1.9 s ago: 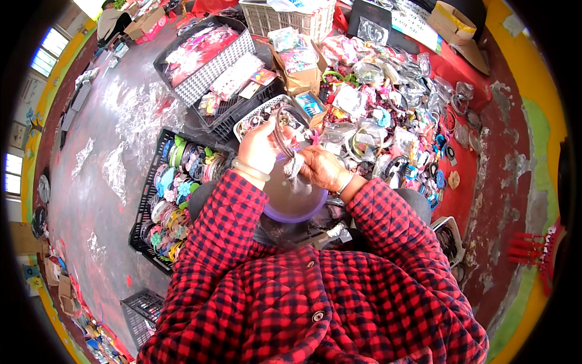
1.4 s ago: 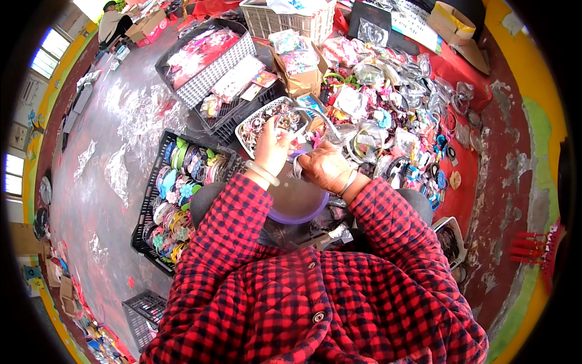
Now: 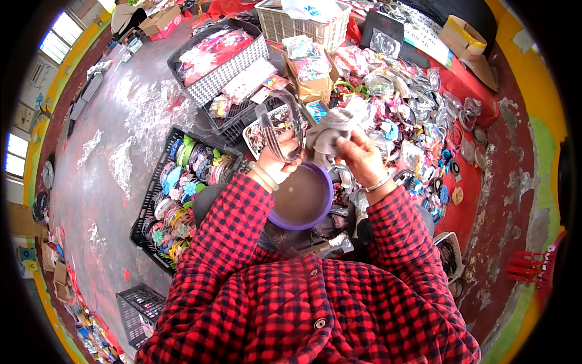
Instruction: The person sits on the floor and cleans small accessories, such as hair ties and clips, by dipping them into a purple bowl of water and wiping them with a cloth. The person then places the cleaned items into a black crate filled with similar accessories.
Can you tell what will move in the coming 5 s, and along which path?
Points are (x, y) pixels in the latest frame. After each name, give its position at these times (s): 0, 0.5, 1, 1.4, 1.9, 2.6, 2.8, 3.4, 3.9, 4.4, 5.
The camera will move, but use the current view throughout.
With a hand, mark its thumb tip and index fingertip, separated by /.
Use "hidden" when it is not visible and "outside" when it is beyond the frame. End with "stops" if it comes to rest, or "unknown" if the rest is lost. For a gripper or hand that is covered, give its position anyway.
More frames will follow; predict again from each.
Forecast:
bunch of thin brown headbands: (276, 127) (299, 144) (316, 151) (307, 143) (323, 157) (325, 144) (330, 143) (318, 146) (310, 142) (291, 134) (253, 137)
grey wiping cloth: (329, 135) (315, 145) (337, 122) (322, 151) (345, 117) (319, 148) (309, 144) (302, 169) (305, 182) (347, 175) (355, 146)
left hand: (298, 139)/(305, 136) (314, 164)/(315, 162) (322, 174)/(326, 161) (315, 165)/(316, 168) (320, 178)/(318, 179) (313, 156)/(321, 138) (305, 154)/(310, 130) (302, 139)/(308, 137) (289, 129)/(292, 115) (264, 119)/(263, 103) (282, 124)/(297, 127)
right hand: (340, 141)/(334, 124) (326, 158)/(316, 142) (337, 147)/(331, 129) (318, 155)/(313, 149) (348, 137)/(342, 122) (325, 148)/(324, 134) (318, 155)/(315, 143) (309, 179)/(305, 175) (317, 187)/(310, 181) (353, 169)/(346, 168) (370, 125)/(362, 125)

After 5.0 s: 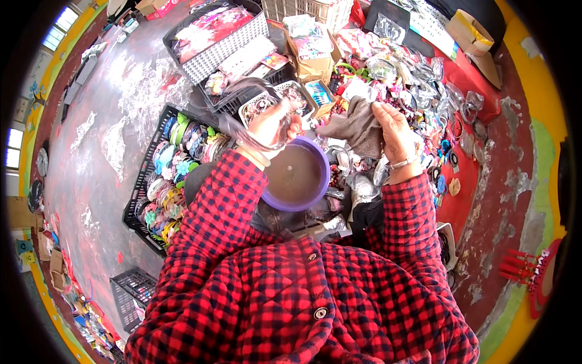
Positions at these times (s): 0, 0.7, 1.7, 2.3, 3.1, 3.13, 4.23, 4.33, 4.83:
bunch of thin brown headbands: (250, 114) (293, 132) (315, 137) (278, 84) (312, 104) (312, 104) (313, 105) (320, 103) (325, 106)
grey wiping cloth: (356, 127) (320, 128) (349, 108) (339, 130) (310, 150) (312, 150) (379, 121) (370, 122) (332, 141)
left hand: (281, 100)/(297, 104) (318, 139)/(326, 144) (332, 162)/(327, 173) (277, 104)/(278, 107) (308, 125)/(311, 125) (309, 126)/(312, 125) (310, 115)/(307, 108) (314, 119)/(311, 112) (322, 144)/(331, 134)
right hand: (373, 107)/(365, 106) (323, 127)/(326, 122) (354, 104)/(349, 97) (352, 122)/(341, 116) (318, 137)/(313, 132) (320, 135)/(314, 130) (397, 93)/(378, 92) (380, 97)/(363, 100) (332, 129)/(329, 120)

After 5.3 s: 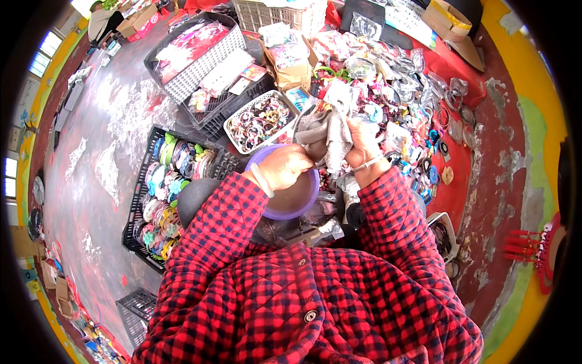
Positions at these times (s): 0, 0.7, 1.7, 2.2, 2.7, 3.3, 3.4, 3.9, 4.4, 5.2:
bunch of thin brown headbands: (316, 136) (322, 153) (209, 135) (184, 161) (212, 126) (232, 140) (228, 138) (241, 127) (249, 139) (253, 141)
grey wiping cloth: (326, 132) (343, 134) (321, 142) (295, 178) stops
black crate of colorful headbands: (171, 193) (171, 193) (171, 193) (171, 193) (171, 193) (177, 203) (180, 203) stops
left hand: (304, 169)/(309, 167) (304, 183)/(307, 183) (205, 130)/(213, 124) (172, 163)/(171, 156) (185, 225)/(181, 219) (207, 239)/(206, 241) (209, 239)/(208, 241) (202, 199)/(201, 196) (214, 215)/(222, 200) (225, 178)/(229, 164)
right hand: (341, 115)/(331, 113) (359, 107)/(352, 108) (313, 151)/(316, 138) (228, 176)/(216, 151) (234, 135)/(232, 131) (253, 143)/(253, 141) (249, 144)/(248, 141) (255, 131)/(257, 124) (261, 139)/(263, 133) (268, 143)/(269, 136)

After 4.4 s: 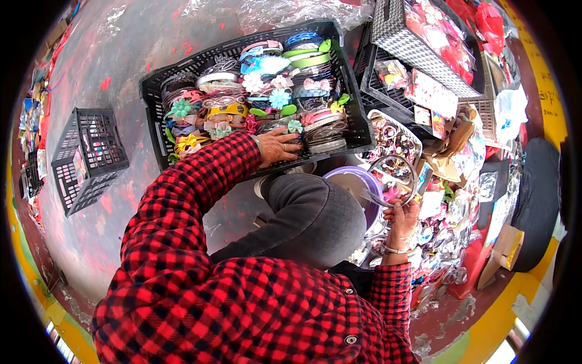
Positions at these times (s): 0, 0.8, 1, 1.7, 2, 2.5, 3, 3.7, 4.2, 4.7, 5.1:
bunch of thin brown headbands: (391, 180) (389, 184) (385, 185) (377, 175) (374, 174) (377, 172) (387, 144) (331, 73) (329, 84) (317, 90) (321, 87)
left hand: (270, 160)/(293, 159) (321, 150)/(339, 146) (318, 148)/(337, 145) (317, 100)/(318, 88) (321, 99)/(317, 97) (322, 93)/(316, 94) (313, 88)/(315, 83) (307, 93)/(311, 83) (308, 94)/(315, 82) (317, 90)/(315, 83) (318, 88)/(314, 84)
right hand: (399, 201)/(403, 196) (395, 205)/(400, 201) (392, 205)/(397, 199) (384, 197)/(387, 192) (381, 194)/(387, 189) (384, 193)/(389, 189) (393, 173)/(402, 163) (353, 83)/(352, 75) (355, 81)/(351, 72) (333, 82)/(332, 74) (348, 96)/(344, 77)

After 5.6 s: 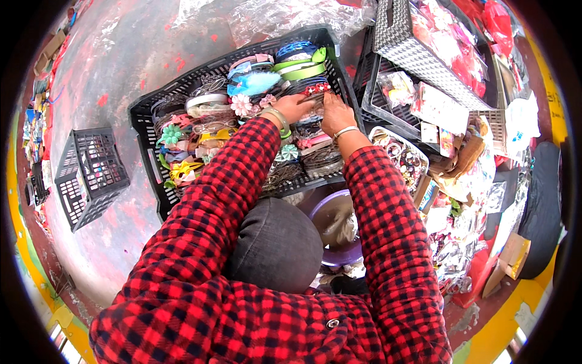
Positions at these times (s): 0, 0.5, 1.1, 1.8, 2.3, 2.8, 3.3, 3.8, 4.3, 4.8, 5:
bunch of thin brown headbands: (316, 106) (312, 105) (312, 108) (318, 92) stops
left hand: (311, 105)/(307, 101) (309, 96)/(303, 101) (303, 106)/(309, 85) (298, 98)/(302, 76) (268, 117)/(270, 106) (301, 95)/(301, 85) (300, 98)/(315, 88) (310, 101)/(317, 94) (308, 100)/(322, 90) (314, 88)/(321, 78) (307, 91)/(315, 76)
right hand: (328, 112)/(329, 94) (326, 113)/(326, 93) (323, 119)/(321, 97) (350, 185)/(347, 161) (405, 294)/(406, 284) (398, 291)/(399, 280) (396, 285)/(398, 275) stops

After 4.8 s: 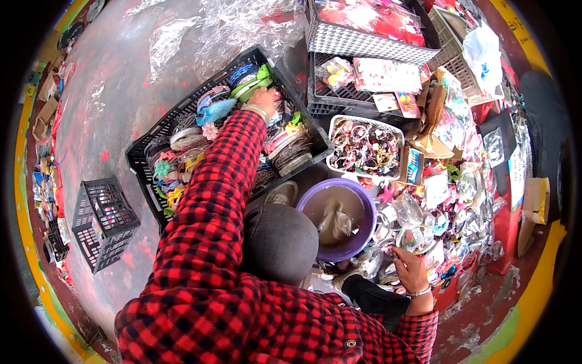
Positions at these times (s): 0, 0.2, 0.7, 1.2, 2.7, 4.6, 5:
bunch of dark striped headbands: hidden hidden hidden hidden (401, 280) (389, 267) (451, 271)
left hand: (269, 101)/(273, 91) (264, 105)/(266, 90) (259, 107)/(265, 97) (273, 107)/(275, 93) (279, 124)/(282, 115) (406, 249)/(406, 243) (431, 268)/(445, 239)
right hand: (397, 262)/(396, 249) (397, 262)/(396, 250) (397, 262)/(395, 250) (395, 261)/(393, 249) (432, 283)/(434, 272) (402, 272)/(403, 267) (435, 285)/(455, 265)

